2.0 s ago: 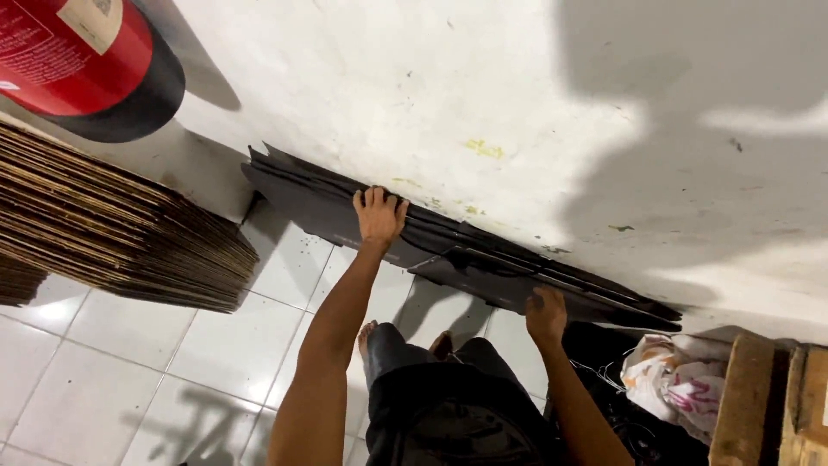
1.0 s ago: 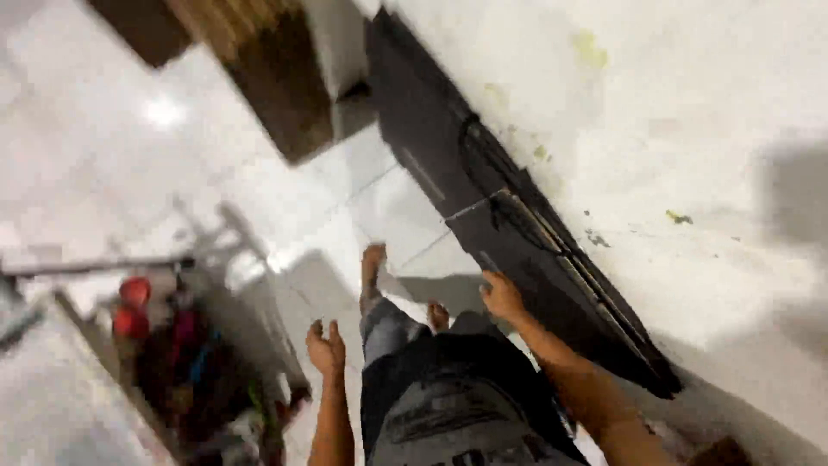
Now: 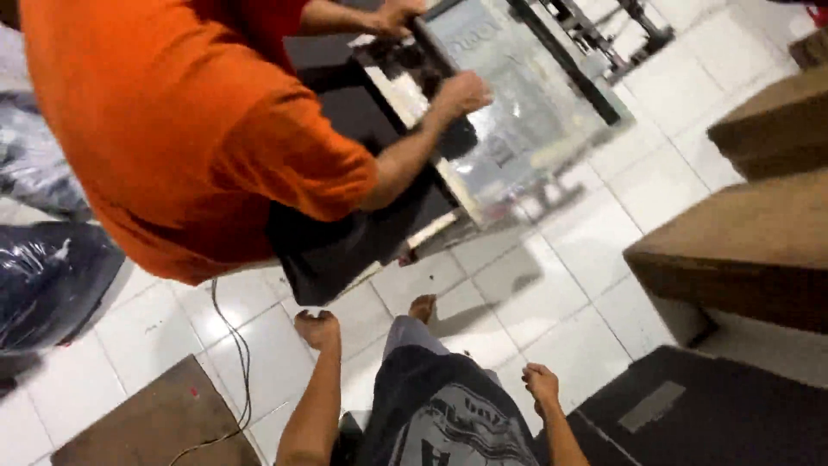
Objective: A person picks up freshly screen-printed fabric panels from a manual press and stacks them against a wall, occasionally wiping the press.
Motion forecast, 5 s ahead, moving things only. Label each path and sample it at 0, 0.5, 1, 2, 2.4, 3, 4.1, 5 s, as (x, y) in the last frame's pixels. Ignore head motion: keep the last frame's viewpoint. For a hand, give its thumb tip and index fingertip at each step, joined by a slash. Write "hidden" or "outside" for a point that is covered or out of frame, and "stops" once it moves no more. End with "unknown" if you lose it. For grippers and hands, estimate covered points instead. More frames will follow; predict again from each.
black printed fabric panel on board: (362, 175) (362, 175) (362, 175) (362, 175) (362, 175) (362, 175) (405, 147) (667, 340)
white rag with black strip: hidden hidden hidden hidden hidden (245, 93) (245, 93) (415, 375)
left hand: (322, 315)/(308, 309) (315, 275)/(296, 274) (298, 290)/(293, 291) (312, 274)/(303, 273) (312, 275)/(303, 273) (311, 264)/(307, 270) (288, 214)/(247, 212) (374, 349)/(385, 331)
right hand: (525, 367)/(524, 364) (511, 353)/(509, 350) (526, 389)/(522, 387) (520, 359)/(516, 356) (514, 348)/(511, 345) (489, 314)/(489, 310) (458, 221)/(459, 216) outside/(720, 458)

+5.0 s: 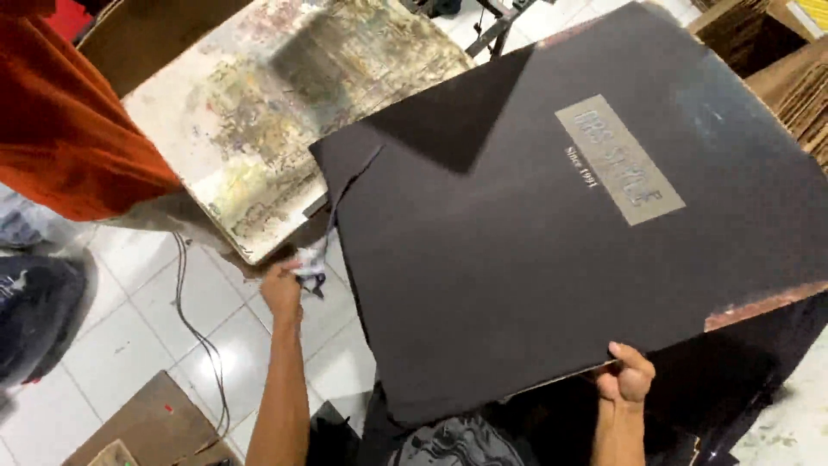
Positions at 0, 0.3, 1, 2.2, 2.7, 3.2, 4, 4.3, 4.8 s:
black printed fabric panel on board: (556, 220) (564, 235) (466, 255) (448, 280) (480, 303) (534, 370) (569, 379) (585, 370) (636, 348)
white rag with black strip: (308, 268) hidden hidden (436, 198) (404, 209) (633, 185) (788, 139) (788, 139) hidden
left hand: (295, 281)/(303, 262) (379, 239)/(377, 242) (448, 243)/(446, 238) (442, 175)/(445, 159) (426, 186)/(423, 174) (679, 168)/(680, 160) (559, 243)/(550, 227) (436, 285)/(426, 288) (465, 242)/(459, 238)
right hand: (613, 346)/(616, 313) (615, 355)/(613, 327) (498, 355)/(514, 354) (497, 340)/(499, 324) (504, 352)/(509, 351) (544, 418)/(553, 432) (607, 410)/(601, 427) (619, 405)/(617, 425) (663, 389)/(662, 406)

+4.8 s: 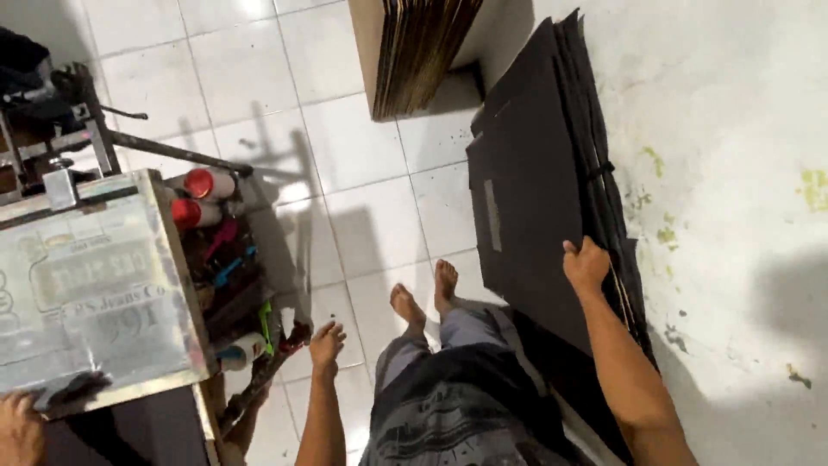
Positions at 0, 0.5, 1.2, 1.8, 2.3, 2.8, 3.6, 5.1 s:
black printed fabric panel on board: (530, 194) (526, 178) (523, 171) (527, 171) stops
black printed fabric panel on board: (123, 438) (123, 438) (123, 438) (123, 438) (123, 438) (123, 438) (123, 438) (90, 442)
left hand: (340, 329)/(335, 324) (364, 368)/(360, 370) (351, 352)/(345, 351) (350, 358)/(346, 356) (359, 352)/(355, 348) (336, 373)/(334, 367) (376, 458)/(370, 452) outside
right hand: (566, 243)/(577, 258) (562, 203)/(573, 214) (564, 203)/(574, 209) (572, 200)/(586, 191) (524, 320)/(540, 310) (585, 290)/(581, 301) (576, 313)/(568, 324) (195, 445)/(215, 413)

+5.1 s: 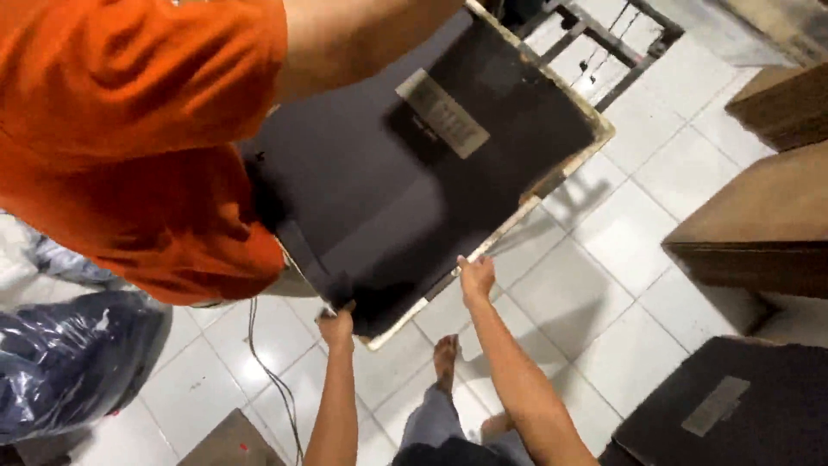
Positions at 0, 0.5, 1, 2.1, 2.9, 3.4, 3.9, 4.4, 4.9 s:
black printed fabric panel on board: (414, 175) (424, 173) (539, 276) outside outside (733, 443) (796, 414) (713, 413) (730, 437)
left hand: (356, 300)/(331, 306) (349, 304)/(333, 315) (447, 326)/(432, 306) (645, 363)/(642, 340) (606, 419)/(650, 408) (642, 465)/outside (714, 410)/(711, 405) (713, 418)/(702, 415) (657, 426)/(629, 402)
right hand: (460, 260)/(480, 260) (458, 238)/(462, 228) (597, 380)/(597, 353) outside outside outside outside outside outside

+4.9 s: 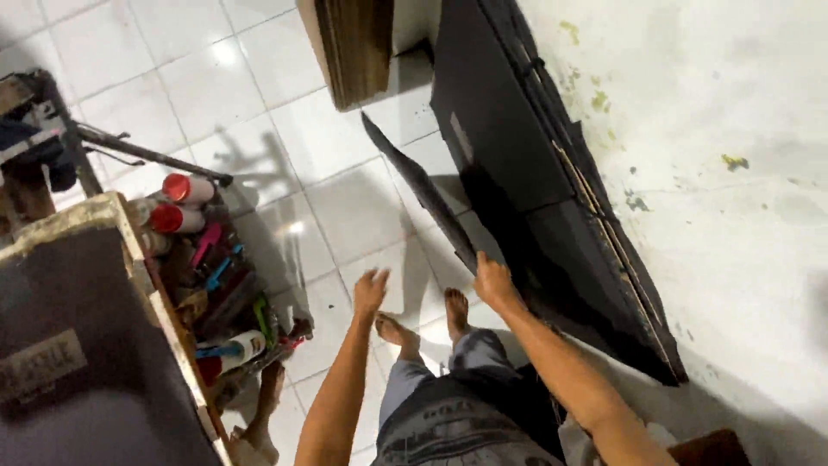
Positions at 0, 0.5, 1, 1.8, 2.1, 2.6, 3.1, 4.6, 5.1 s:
black printed fabric panel on board: (427, 201) (452, 197) (514, 223) (543, 239) (544, 244) (541, 234) (540, 231) (558, 255) (493, 217)
left hand: (388, 268)/(377, 271) (352, 395)/(353, 399) (348, 354)/(343, 355) (352, 374)/(344, 374) (354, 369)/(345, 370) (352, 377)/(347, 377) (347, 363)/(344, 367) (357, 392)/(356, 392) (364, 435)/(365, 435)
right hand: (479, 272)/(482, 255) (493, 232)/(501, 227) (567, 274)/(576, 282) (594, 284)/(604, 282) (596, 282)/(606, 282) (594, 282)/(601, 284) (601, 282)/(602, 291) (603, 271)/(622, 263) (501, 271)/(503, 254)

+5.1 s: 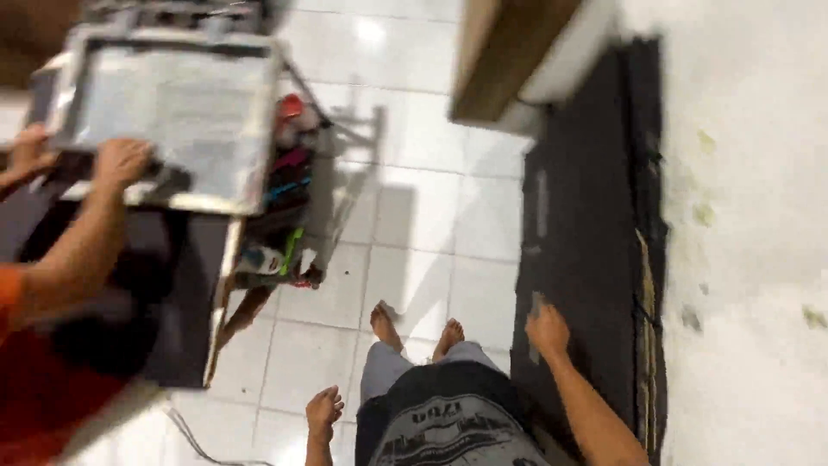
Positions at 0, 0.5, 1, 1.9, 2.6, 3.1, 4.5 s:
black printed fabric panel on board: (123, 272) (123, 272) (123, 272) (152, 239) (340, 248) (396, 256) (496, 230)
left hand: (335, 388)/(334, 389) (204, 376)/(192, 378) (190, 364)/(165, 383) (117, 381)/(121, 400) (202, 417)/(200, 395) (293, 345)/(303, 326) (441, 219)/(432, 219)
right hand: (530, 318)/(538, 305) (474, 311)/(482, 312) (393, 288)/(399, 283) (192, 249)/(190, 243) (427, 264)/(424, 246) (493, 209)/(487, 207) (516, 269)/(527, 264)

